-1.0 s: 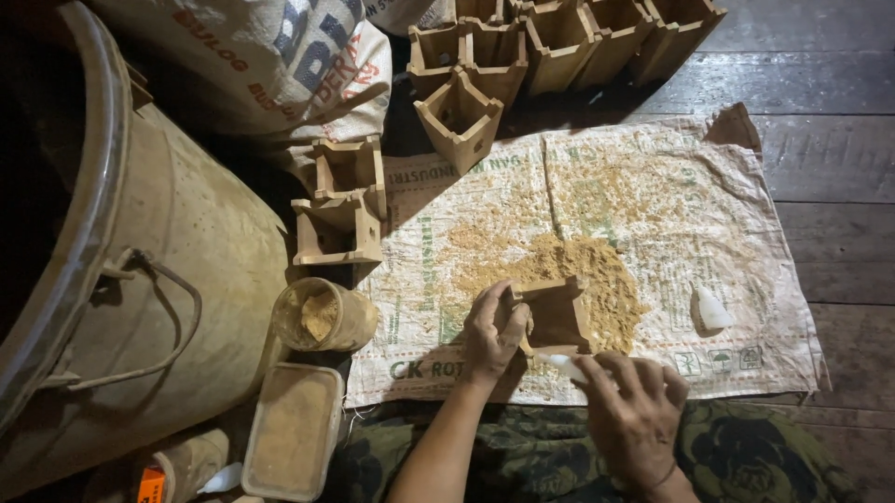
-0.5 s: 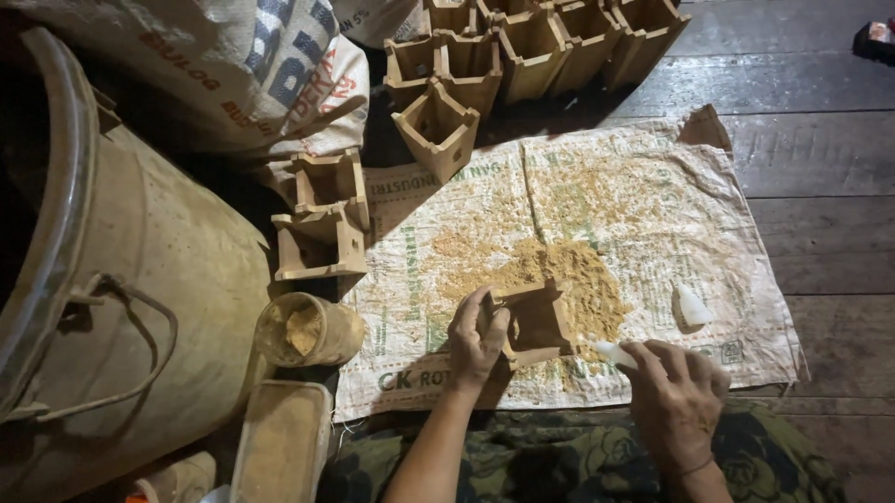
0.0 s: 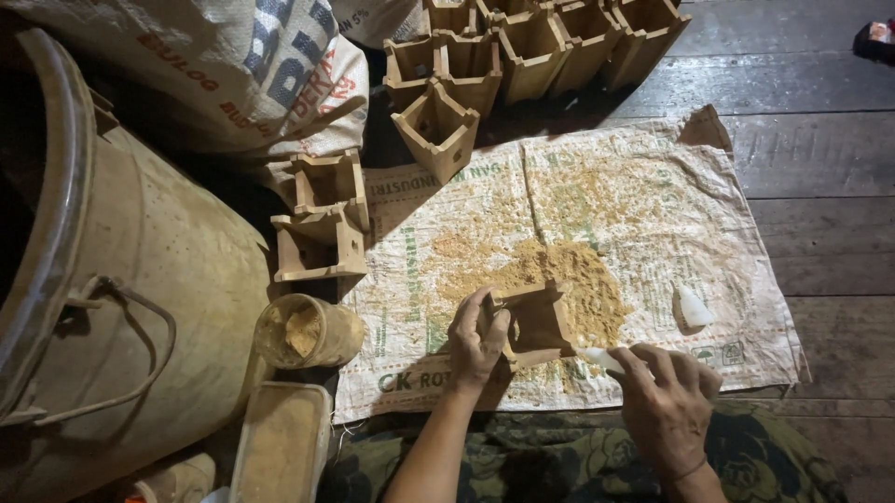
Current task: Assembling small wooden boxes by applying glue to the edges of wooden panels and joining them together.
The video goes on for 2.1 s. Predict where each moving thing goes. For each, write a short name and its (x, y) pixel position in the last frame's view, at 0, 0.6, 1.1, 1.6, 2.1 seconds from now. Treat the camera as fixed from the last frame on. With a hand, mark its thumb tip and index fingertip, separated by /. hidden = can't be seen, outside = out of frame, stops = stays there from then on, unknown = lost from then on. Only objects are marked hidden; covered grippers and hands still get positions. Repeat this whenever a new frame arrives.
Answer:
small white glue bottle: (606, 361) (616, 359) (586, 340) (528, 305) (534, 301)
right hand: (611, 362)/(614, 354) (623, 366)/(625, 349) (603, 340)/(599, 332) (553, 309)/(538, 291) (552, 304)/(547, 288)

